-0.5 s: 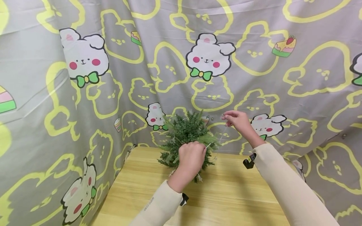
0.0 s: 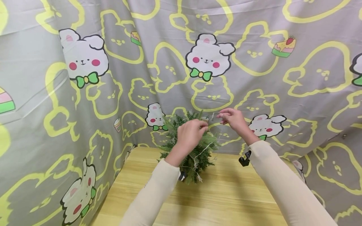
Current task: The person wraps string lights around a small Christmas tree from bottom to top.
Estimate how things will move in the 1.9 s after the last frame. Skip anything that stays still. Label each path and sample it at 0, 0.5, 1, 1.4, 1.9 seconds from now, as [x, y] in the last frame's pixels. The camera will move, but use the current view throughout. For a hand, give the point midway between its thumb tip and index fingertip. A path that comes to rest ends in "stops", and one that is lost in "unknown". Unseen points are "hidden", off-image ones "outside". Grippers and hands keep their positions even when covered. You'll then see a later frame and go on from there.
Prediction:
left hand: [209, 128] [214, 112] [209, 108] [200, 106] [193, 107]
right hand: [220, 113] [217, 112] [214, 113] [211, 119] [208, 117]

